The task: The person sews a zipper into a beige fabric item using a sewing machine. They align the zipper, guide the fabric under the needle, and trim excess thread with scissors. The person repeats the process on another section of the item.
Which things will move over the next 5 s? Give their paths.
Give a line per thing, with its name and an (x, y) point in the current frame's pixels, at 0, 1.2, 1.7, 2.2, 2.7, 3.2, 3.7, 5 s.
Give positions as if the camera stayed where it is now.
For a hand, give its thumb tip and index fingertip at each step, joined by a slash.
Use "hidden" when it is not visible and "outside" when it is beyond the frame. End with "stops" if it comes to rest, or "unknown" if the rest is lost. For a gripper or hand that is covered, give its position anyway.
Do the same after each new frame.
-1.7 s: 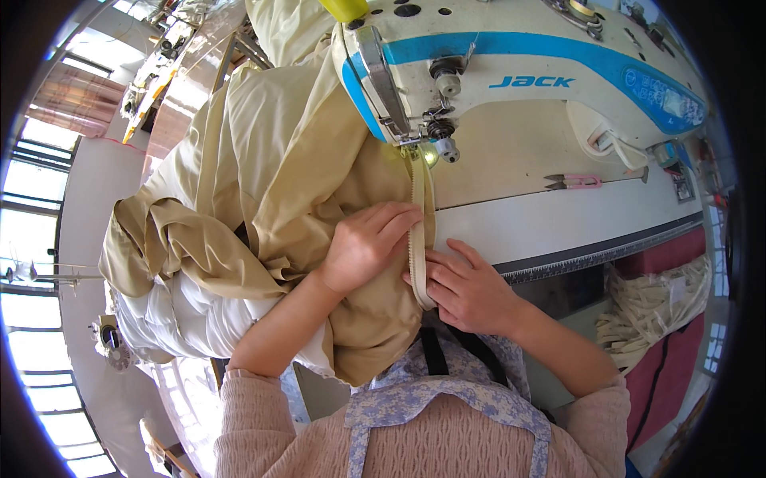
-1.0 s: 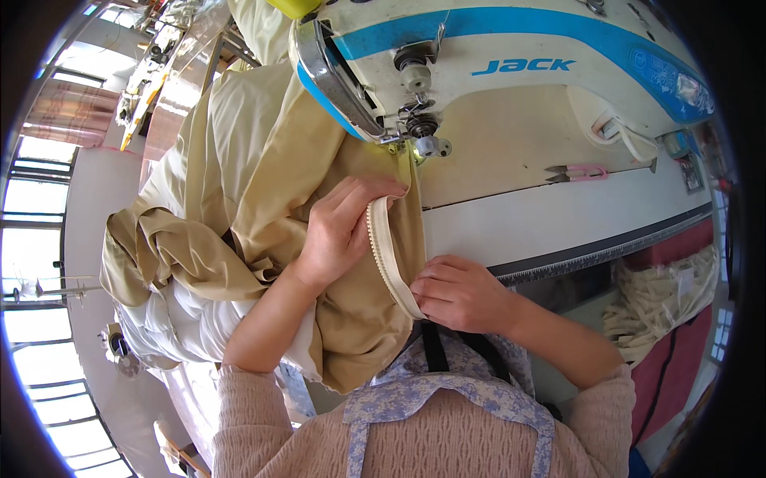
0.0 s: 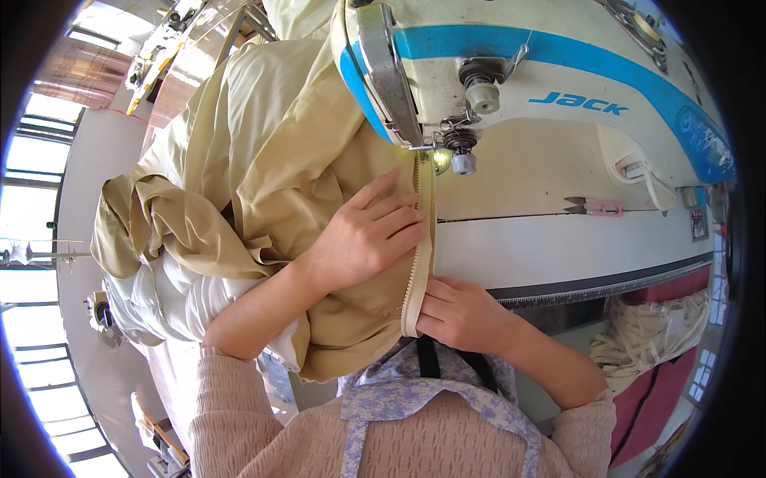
beige fabric cover with white padding: (281, 197) (254, 196) (229, 237) (224, 205) (262, 186) (265, 220) (268, 219) (277, 210)
cream zipper tape: (425, 239) (444, 240) (444, 240) (444, 240) (444, 240) (444, 240) (420, 271) (424, 247)
left hand: (403, 243)/(422, 228) (376, 215)/(386, 188) (158, 337)/(153, 317) (72, 204)/(67, 192) (404, 231)/(402, 192) (363, 257)/(372, 223) (405, 262)/(432, 230) (424, 251)/(419, 242)
right hand: (423, 321)/(414, 312) (446, 265)/(435, 234) (322, 360)/(299, 341) (349, 371)/(339, 364) (379, 375)/(371, 366) (452, 317)/(457, 308) (407, 355)/(398, 343) (431, 317)/(427, 313)

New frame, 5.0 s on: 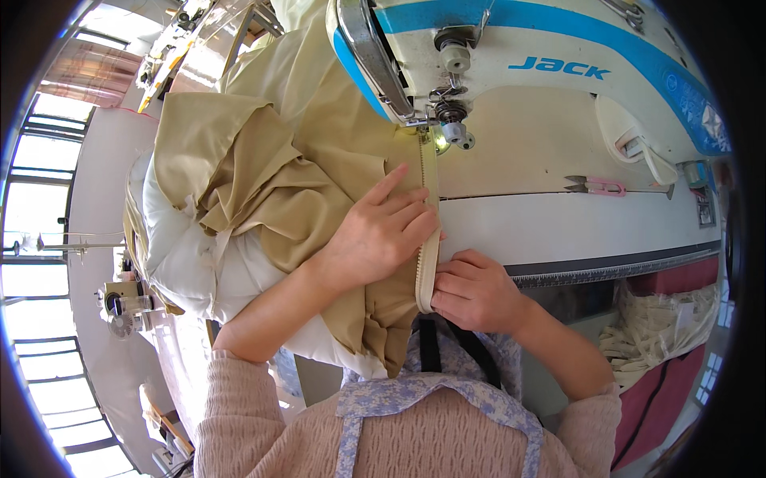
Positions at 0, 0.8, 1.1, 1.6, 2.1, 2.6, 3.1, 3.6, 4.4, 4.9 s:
beige fabric cover with white padding: (287, 191) (280, 167) (288, 167) (289, 165) (284, 149) (287, 150) (279, 147) (272, 132) (293, 185) (287, 184)
cream zipper tape: (430, 227) (422, 217) (422, 228) (427, 225) (425, 209) (431, 233) (441, 236) (443, 226) (450, 219) (413, 233)
left hand: (429, 231)/(425, 222) (419, 187)/(422, 171) (405, 222)/(416, 203) (411, 217)/(420, 205) (412, 198)/(422, 185) (405, 226)/(425, 202) (417, 227)/(427, 210) (386, 165)/(358, 157) (419, 255)/(429, 239) (390, 213)/(409, 177)
right hand: (438, 299)/(433, 294) (424, 266)/(418, 250) (432, 301)/(427, 290) (433, 295)/(435, 290) (420, 278)/(413, 266) (435, 311)/(431, 291) (441, 310)/(435, 291) (435, 278)/(429, 254) (460, 316)/(453, 298) (450, 301)/(435, 270)

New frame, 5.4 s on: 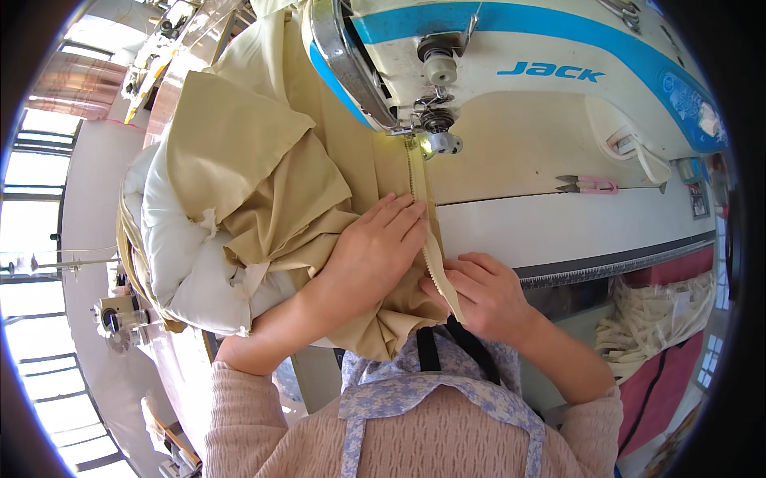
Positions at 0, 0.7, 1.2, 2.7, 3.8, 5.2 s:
beige fabric cover with white padding: (287, 185) (276, 167) (285, 169) (275, 154) (280, 162) (275, 165)
cream zipper tape: (429, 233) (433, 200) (415, 186) (427, 184) (421, 189) (428, 185)
left hand: (408, 245)/(423, 220) (402, 210)/(415, 186) (395, 216)/(407, 191) (339, 202)/(353, 159) (400, 233)/(416, 198) (408, 259)/(422, 230)
right hand: (446, 297)/(435, 280) (440, 264)/(426, 250) (437, 277)/(431, 266) (403, 286)/(378, 274) (444, 266)/(428, 246) (459, 235)/(446, 207)

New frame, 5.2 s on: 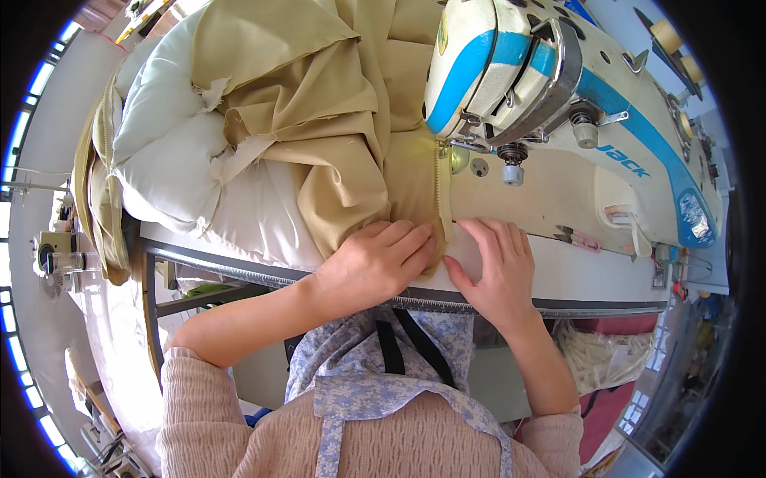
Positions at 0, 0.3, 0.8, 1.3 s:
left hand: (403, 265)/(426, 240) (406, 271)/(423, 247) (381, 251)/(384, 236) (411, 232)/(422, 216)
right hand: (457, 253)/(459, 224) (452, 241)/(446, 226) (448, 250)/(444, 233) (428, 275)/(431, 267)

